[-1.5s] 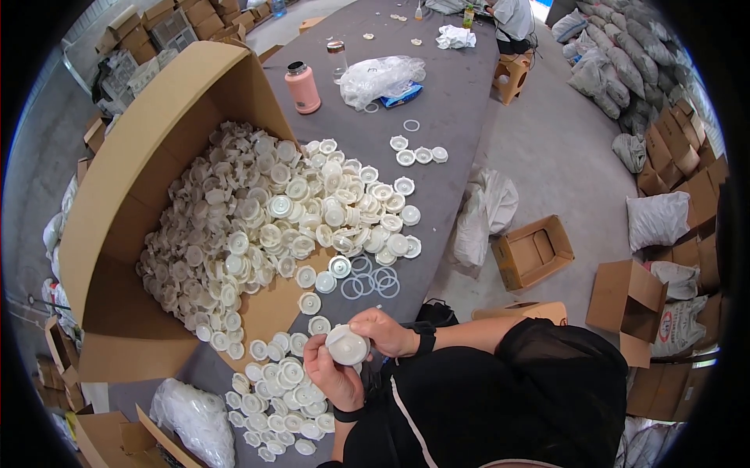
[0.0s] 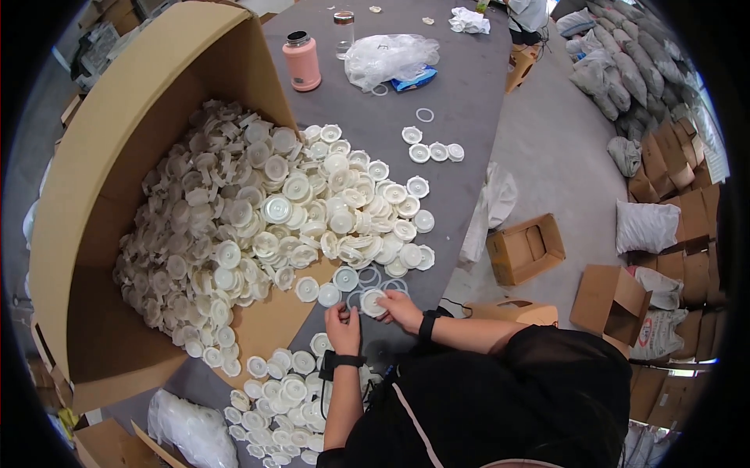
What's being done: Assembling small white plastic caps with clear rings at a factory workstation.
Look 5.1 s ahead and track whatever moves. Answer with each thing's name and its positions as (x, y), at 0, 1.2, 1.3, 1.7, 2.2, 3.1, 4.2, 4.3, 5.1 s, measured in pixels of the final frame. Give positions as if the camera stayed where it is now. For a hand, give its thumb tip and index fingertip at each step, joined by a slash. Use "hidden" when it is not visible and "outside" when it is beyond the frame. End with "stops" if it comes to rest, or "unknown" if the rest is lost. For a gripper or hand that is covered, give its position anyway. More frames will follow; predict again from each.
white plastic cap: (373, 302) (366, 330) (365, 332) (356, 334) (361, 335) (361, 334) (354, 339) (354, 338) (353, 360)
clear ring: (354, 301) (359, 332) (359, 336) (345, 340) (339, 359) (315, 380) (354, 344) (354, 344) hidden
left hand: (356, 311)/(345, 306) (360, 352)/(361, 348) (357, 352)/(352, 350) (346, 357)/(341, 357) (358, 358)/(356, 357) (333, 365)/(330, 358) (346, 360)/(346, 360) (345, 359)/(345, 359) (331, 356)/(351, 351)
right hand: (376, 302)/(372, 302) (381, 322)/(366, 313) (381, 323)/(366, 317) (372, 347)/(365, 343) (379, 341)/(372, 340) (374, 330)/(371, 336) (378, 336)/(372, 341) (378, 335)/(372, 340) (369, 352)/(368, 369)

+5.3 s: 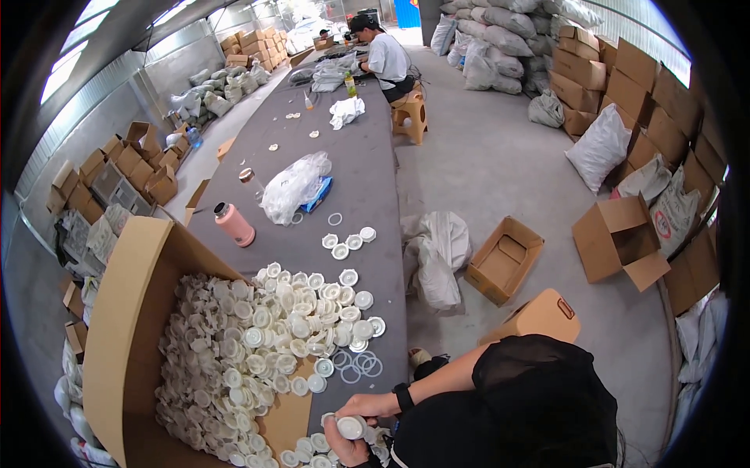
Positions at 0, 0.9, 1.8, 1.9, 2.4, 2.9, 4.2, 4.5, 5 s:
white plastic cap: (350, 427) (342, 404) hidden hidden hidden hidden hidden hidden hidden
white plastic cap: (299, 386) (299, 386) (299, 386) (297, 388) (352, 357) (352, 370) (346, 399) (351, 410) hidden
left hand: (331, 420)/(340, 415) (338, 417)/(329, 408) (314, 400)/(304, 394) (306, 400)/(299, 396) (350, 381)/(340, 380) (343, 385)/(340, 385) (329, 403)/(333, 399) (332, 403)/(337, 409) (324, 418)/(314, 421)
right hand: (338, 412)/(351, 423) (344, 387)/(344, 401) (351, 398)/(354, 401) (348, 390)/(351, 394) (357, 353)/(360, 357) (359, 363)/(362, 369) (349, 384)/(350, 397) (346, 398)/(357, 410) (355, 393)/(359, 400)

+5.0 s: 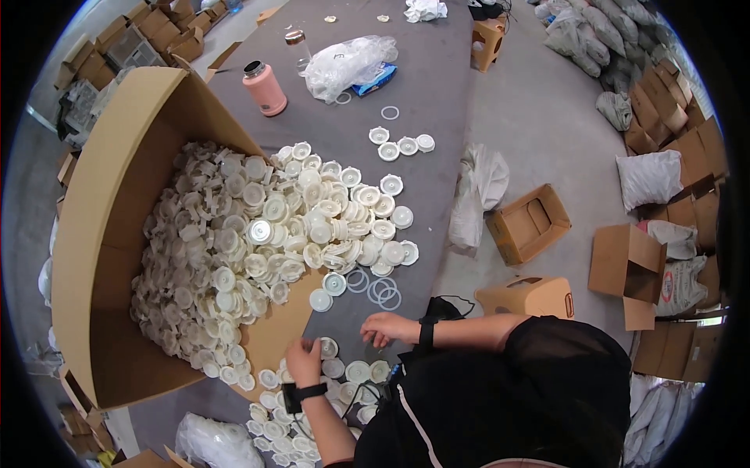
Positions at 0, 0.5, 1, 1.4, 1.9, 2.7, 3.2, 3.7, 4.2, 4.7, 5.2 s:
white plastic cap: (320, 300) (356, 305) (383, 285) (360, 305) (364, 310) (350, 321) (362, 344) (365, 365) hidden hidden hidden
white plastic cap: (334, 284) (334, 284) (334, 284) (334, 284) (334, 284) (334, 284) (334, 284) (334, 284) (334, 288) (366, 298) (400, 274)
clear ring: hidden hidden (353, 300) (359, 312) (356, 322) (348, 325) hidden hidden hidden hidden hidden
left hand: (319, 345)/(306, 345) (365, 314)/(347, 300) (362, 307)/(358, 307) (349, 318)/(352, 311) (351, 329)/(356, 328) (342, 340)/(342, 339) (337, 348)/(339, 340) (345, 345)/(344, 340) (344, 306)/(334, 299) (352, 304)/(360, 306) (381, 308)/(374, 307)
right hand: (364, 326)/(364, 334) (361, 304)/(361, 308) (389, 277)/(387, 283) (370, 297)/(369, 303) (374, 311)/(373, 314) (368, 325)/(364, 327) (371, 326)/(367, 342) (359, 346)/(362, 358) (382, 308)/(377, 315) (373, 288)/(371, 297) (410, 266)/(406, 272)

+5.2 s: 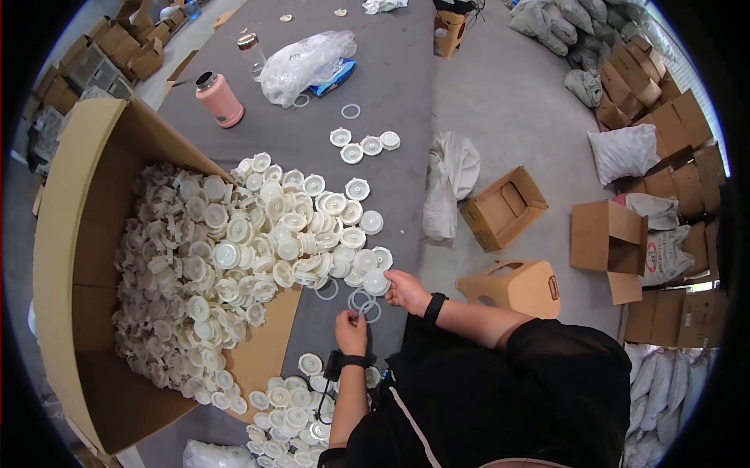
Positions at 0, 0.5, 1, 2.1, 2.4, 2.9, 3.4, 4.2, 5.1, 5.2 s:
white plastic cap: (376, 282) (360, 313) (349, 327) (369, 388) hidden hidden hidden hidden hidden hidden
white plastic cap: hidden hidden hidden hidden hidden hidden (340, 315) (376, 297) (343, 323) (344, 323)
clear ring: (369, 311) (344, 315) (343, 322) hidden hidden hidden hidden hidden hidden hidden
clear ring: hidden hidden hidden hidden hidden hidden hidden (354, 306) (340, 325) (341, 327)
left hand: (361, 316)/(354, 316) (342, 330)/(342, 327) (342, 339)/(345, 341) (343, 363)/(341, 357) (305, 399)/(297, 399) (272, 317)/(249, 309) (344, 327)/(341, 323) (347, 319)/(346, 315) (335, 340)/(337, 339) (334, 340)/(336, 339)
right hand: (386, 272)/(383, 278) (369, 303)/(368, 307) (363, 320)/(363, 322) (355, 362)/(356, 375) (359, 348)/(358, 352) (361, 323)/(358, 327) (343, 310)/(338, 317) (381, 291)/(376, 296) (357, 329)/(356, 326) (357, 332)/(355, 329)

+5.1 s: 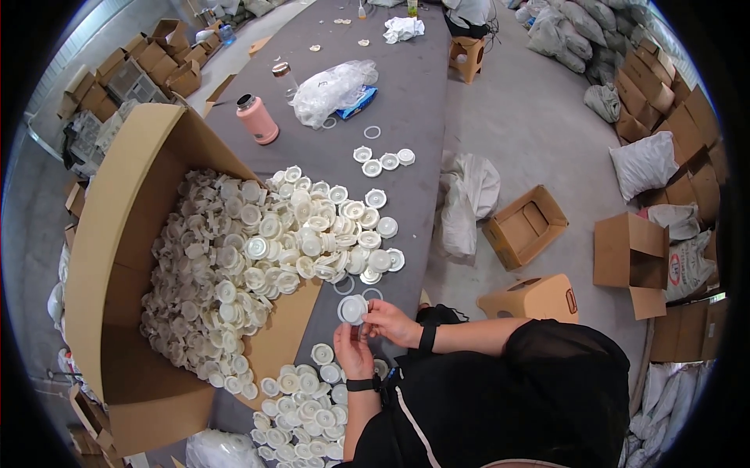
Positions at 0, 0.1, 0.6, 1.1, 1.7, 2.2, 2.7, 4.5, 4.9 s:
white plastic cap: (353, 309) (353, 310) (353, 338) (358, 369) (341, 352) (306, 387) hidden hidden hidden
white plastic cap: hidden hidden hidden hidden hidden hidden hidden (377, 282) (344, 306)
white plastic cap: hidden hidden hidden hidden hidden hidden hidden (393, 300) (374, 321)
clear ring: (371, 297) (371, 297) (371, 297) (371, 297) (371, 297) (371, 297) (371, 297) (364, 305) (337, 308)
left hand: (344, 325)/(346, 325) (344, 327)/(346, 326) (330, 339)/(337, 331) (335, 355)/(339, 354) (325, 364)/(315, 349) (301, 398)/(293, 391) (261, 386)/(247, 380) (360, 313)/(356, 313) (337, 323)/(336, 320)
right hand: (365, 314)/(364, 313) (364, 317)/(363, 315) (361, 319)/(359, 333) (348, 354)/(357, 367) (329, 331)/(334, 346) (338, 329)/(344, 341) (341, 338)/(346, 346) (378, 282)/(376, 285) (355, 310)/(348, 309)

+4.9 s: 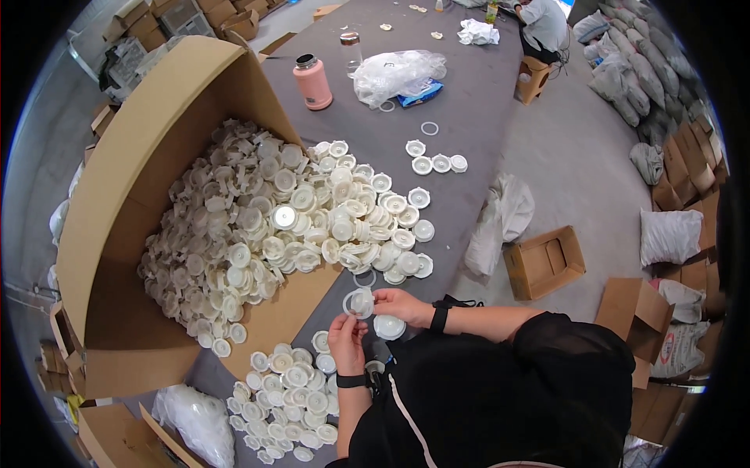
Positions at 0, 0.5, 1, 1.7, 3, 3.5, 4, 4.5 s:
white plastic cap: (362, 302) (357, 308) (362, 329) (346, 371) hidden hidden hidden hidden
white plastic cap: (389, 325) (387, 331) (392, 342) (388, 337) (362, 313) (402, 293) (427, 310) (400, 320)
white plastic cap: hidden hidden hidden hidden (345, 289) (392, 271) (414, 287) (375, 295)
clear ring: (364, 276) (364, 276) (364, 276) (364, 276) (364, 276) (364, 276) (370, 286) (379, 299)
left hand: (350, 318)/(350, 314) (349, 324)/(349, 327) (340, 327)/(344, 321) (342, 351)/(343, 352) (341, 321)/(344, 316) (380, 313)/(374, 305) (375, 293)/(372, 294) (381, 310)/(377, 304)
right hand: (373, 309)/(365, 305) (369, 315)/(361, 310) (368, 313)/(363, 325) (362, 316)/(365, 331) (352, 286)/(344, 288) (401, 264)/(393, 268) (423, 284)/(417, 286) (385, 299)/(382, 301)

